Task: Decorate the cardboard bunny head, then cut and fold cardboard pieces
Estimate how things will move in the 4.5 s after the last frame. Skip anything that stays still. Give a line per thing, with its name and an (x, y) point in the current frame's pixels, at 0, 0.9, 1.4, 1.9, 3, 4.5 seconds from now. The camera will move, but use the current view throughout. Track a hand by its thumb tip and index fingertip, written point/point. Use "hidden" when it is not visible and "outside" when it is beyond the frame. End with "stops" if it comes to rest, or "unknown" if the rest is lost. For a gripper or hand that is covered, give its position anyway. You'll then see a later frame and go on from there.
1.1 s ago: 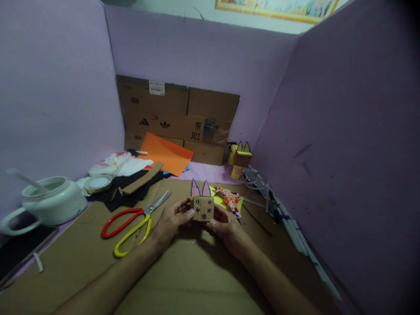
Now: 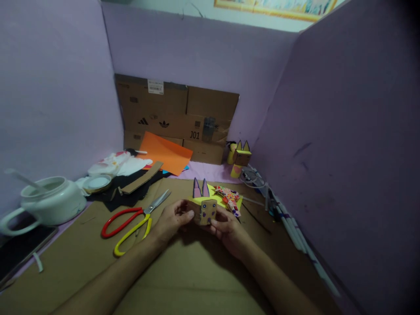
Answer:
left hand: (197, 214)/(195, 205) (188, 202)/(198, 199) (187, 201)/(197, 199) unknown
right hand: (209, 224)/(203, 206) (208, 240)/(198, 202) (210, 241)/(199, 201) (207, 240)/(197, 201) (207, 241)/(198, 201) (206, 233)/(201, 201)

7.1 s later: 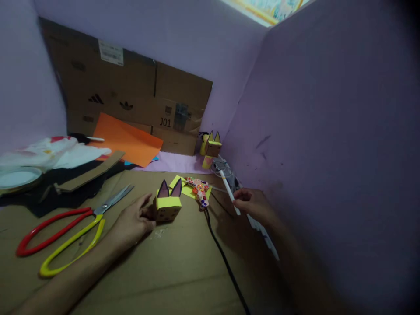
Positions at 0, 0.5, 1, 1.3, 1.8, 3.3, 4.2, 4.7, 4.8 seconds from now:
white marker with red tip: (230, 192) (220, 221) (205, 232) (205, 240) (224, 224) (210, 216) (208, 230) (206, 232) (206, 232)
white cap of red marker: hidden hidden (178, 242) (179, 253) (171, 260) (161, 268) stops
left hand: (155, 223)/(152, 195) (134, 201)/(128, 181) (180, 245)/(182, 245) (181, 256)/(166, 272) (169, 258)/(162, 262) (168, 226)/(171, 205) (171, 231)/(167, 213) stops
right hand: (234, 203)/(234, 200) (221, 227)/(219, 222) (187, 240)/(194, 237) (192, 237)/(196, 249) (215, 217)/(214, 227) (191, 205)/(191, 195) (181, 219)/(183, 226) stops

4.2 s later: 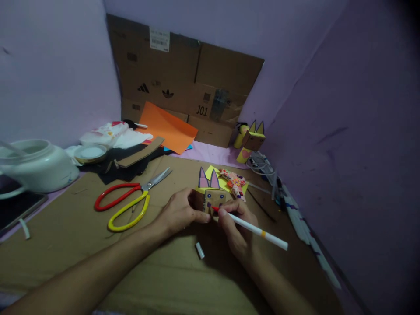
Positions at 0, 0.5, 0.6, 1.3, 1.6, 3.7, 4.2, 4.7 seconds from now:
cardboard bunny head: (211, 199) (211, 200) (211, 200) (211, 199) (206, 193) (196, 192) stops
white marker with red tip: (251, 227) (248, 229) (248, 229) (249, 227) (261, 223) (234, 220) (237, 219) (292, 205)
white cap of red marker: (199, 250) (199, 250) (199, 250) (199, 250) (199, 250) (209, 222) (215, 224) hidden
left hand: (207, 218)/(202, 200) (208, 217)/(202, 200) (209, 218)/(202, 200) (209, 218)/(202, 200) (203, 209)/(197, 190) unknown
right hand: (220, 209)/(222, 216) (220, 210)/(220, 214) (219, 209)/(220, 214) (219, 210)/(219, 215) (231, 203)/(230, 209) (227, 217)/(218, 217) (235, 218)/(220, 216) (270, 188)/(262, 181)

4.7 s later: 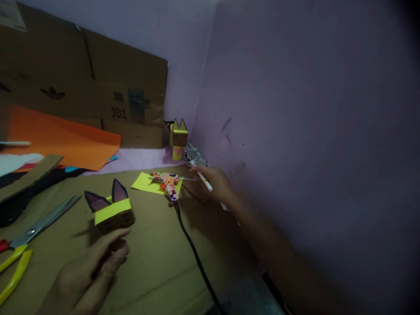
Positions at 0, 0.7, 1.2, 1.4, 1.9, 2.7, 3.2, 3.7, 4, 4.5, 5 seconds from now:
white marker with purple tip: hidden hidden hidden hidden hidden hidden hidden (232, 208) (237, 220) (103, 243) (122, 247)
white cap of purple marker: hidden hidden hidden hidden hidden hidden hidden hidden hidden (79, 212) (137, 207)
right hand: (194, 181)/(188, 177) (225, 184)/(226, 178) (245, 226)/(247, 230) (248, 225)/(249, 230) (236, 217)/(240, 221) (237, 217)/(240, 222) (233, 215)/(240, 218) (237, 216)/(248, 228) (246, 233)/(246, 238) (115, 277)/(134, 274) (117, 231)/(130, 232)

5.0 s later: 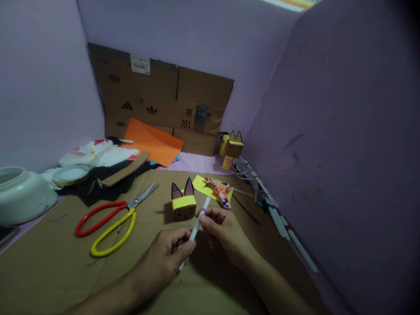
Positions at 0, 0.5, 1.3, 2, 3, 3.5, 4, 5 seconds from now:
cardboard bunny head: (184, 207) (184, 207) (184, 207) (184, 207) (194, 209) stops
white marker with purple tip: (195, 230) (215, 258) (239, 203) (233, 202) (216, 205) (239, 214) (234, 238) (231, 239)
white cap of purple marker: (207, 202) (187, 232) (184, 235) hidden hidden hidden hidden hidden
left hand: (199, 241)/(194, 254) (183, 232)/(193, 229) (190, 231)/(183, 253) (176, 224)/(172, 196) (191, 224)/(191, 204) (193, 224)/(193, 207) (194, 226)/(191, 211) (194, 227)/(188, 214)
right hand: (198, 216)/(199, 221) (199, 237)/(193, 254) (233, 204)/(233, 202) (236, 196)/(234, 199) (201, 211)/(208, 196) (253, 206)/(227, 197) (208, 220)/(210, 222) (202, 223)/(204, 227)

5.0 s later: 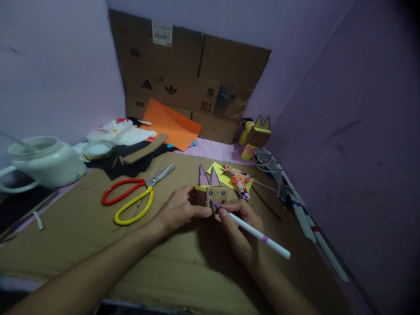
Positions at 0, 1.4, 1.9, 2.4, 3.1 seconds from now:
cardboard bunny head: (214, 197) (199, 189) (205, 189) stops
white marker with purple tip: (253, 230) (254, 219) (253, 216) (248, 206) (232, 212)
white cap of purple marker: hidden hidden (178, 208) (194, 212) (204, 222)
left hand: (211, 211)/(205, 198) (188, 197)/(184, 177) (193, 212)/(184, 209) (200, 213)/(191, 211) (210, 223)/(200, 227)
right hand: (221, 209)/(222, 213) (227, 203)/(226, 201) (229, 202)/(227, 199) (233, 200)/(224, 208) (220, 214)/(220, 214)

